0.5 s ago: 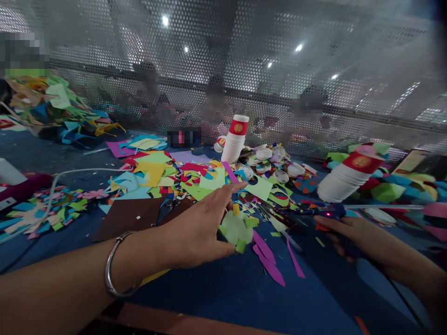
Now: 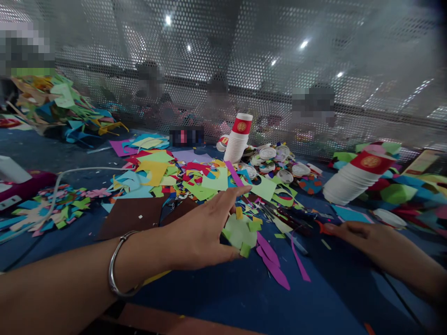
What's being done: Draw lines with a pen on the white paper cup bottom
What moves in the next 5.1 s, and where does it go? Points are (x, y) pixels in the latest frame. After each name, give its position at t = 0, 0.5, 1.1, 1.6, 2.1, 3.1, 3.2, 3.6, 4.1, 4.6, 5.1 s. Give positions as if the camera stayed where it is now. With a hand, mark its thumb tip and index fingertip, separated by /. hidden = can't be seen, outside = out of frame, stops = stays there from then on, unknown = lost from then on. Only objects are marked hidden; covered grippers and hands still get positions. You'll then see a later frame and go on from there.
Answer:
white paper cup bottom with green paper backing: (242, 233) (244, 232) (248, 226) (254, 225) (253, 225) (253, 224) (252, 224) (255, 222) (254, 205) (262, 222) (253, 225)
left hand: (243, 257)/(249, 188) (245, 254)/(253, 186) (237, 242)/(258, 185) (247, 220)/(244, 205) (245, 221)/(243, 212) (249, 219)/(241, 209) (250, 219)/(240, 209) (252, 223)/(241, 209) (237, 209)/(244, 217) (242, 221)/(255, 231) (254, 216)/(240, 194)

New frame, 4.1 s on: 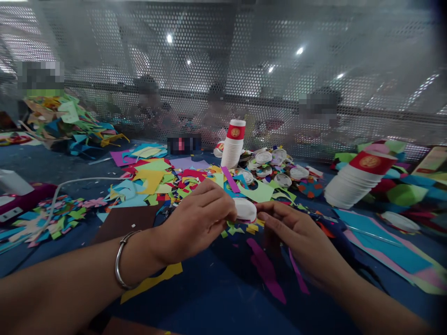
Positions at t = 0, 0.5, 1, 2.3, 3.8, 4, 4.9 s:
white paper cup bottom with green paper backing: (244, 211) (251, 228) (243, 232) (232, 256) stops
clear pen with black tip: hidden hidden hidden (269, 224) hidden (272, 238) (261, 240)
left hand: (225, 216)/(231, 224) (230, 228)/(242, 238) (241, 223)/(230, 200) (230, 237)/(233, 226) (228, 284)/(231, 240) (226, 287)/(231, 241) (226, 283)/(231, 241)
right hand: (259, 210)/(252, 211) (257, 213)/(257, 227) (253, 217)/(254, 228) (270, 224)/(273, 225) unknown

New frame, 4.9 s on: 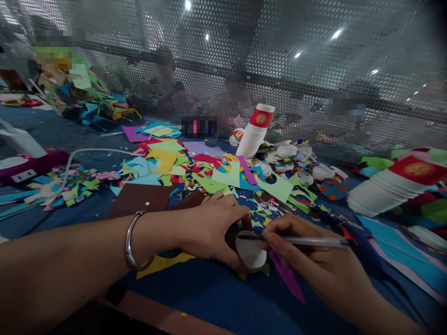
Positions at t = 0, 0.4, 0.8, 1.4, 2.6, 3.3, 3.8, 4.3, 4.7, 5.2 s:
clear pen with black tip: (299, 240) (310, 238) (316, 242) (311, 240) (324, 243) (318, 241) (320, 248) (321, 248) (311, 234) (317, 239)
right hand: (268, 236)/(266, 244) (276, 233)/(279, 244) (280, 232)/(278, 240) (277, 233)/(274, 241) (284, 231)/(284, 246) (281, 229)/(282, 247) (280, 233)/(281, 248) (281, 233)/(282, 252) (279, 225)/(290, 252) (280, 228)/(290, 255)

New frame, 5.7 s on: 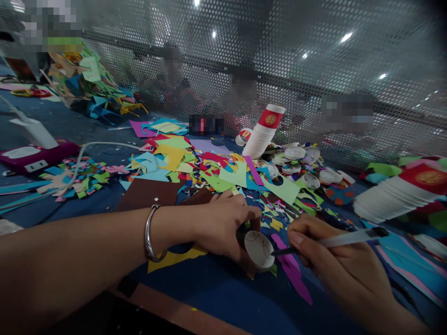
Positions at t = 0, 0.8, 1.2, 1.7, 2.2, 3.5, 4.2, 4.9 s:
clear pen with black tip: (330, 242) (320, 241) (323, 243) (323, 244) (319, 250) (328, 248) (320, 246) (315, 245)
right hand: (290, 228)/(297, 254) (286, 230)/(297, 259) (288, 231)/(295, 258) (288, 229)/(293, 256) (282, 236)/(282, 260) (289, 233)/(293, 259) (285, 230)/(284, 253) (279, 228)/(276, 249)

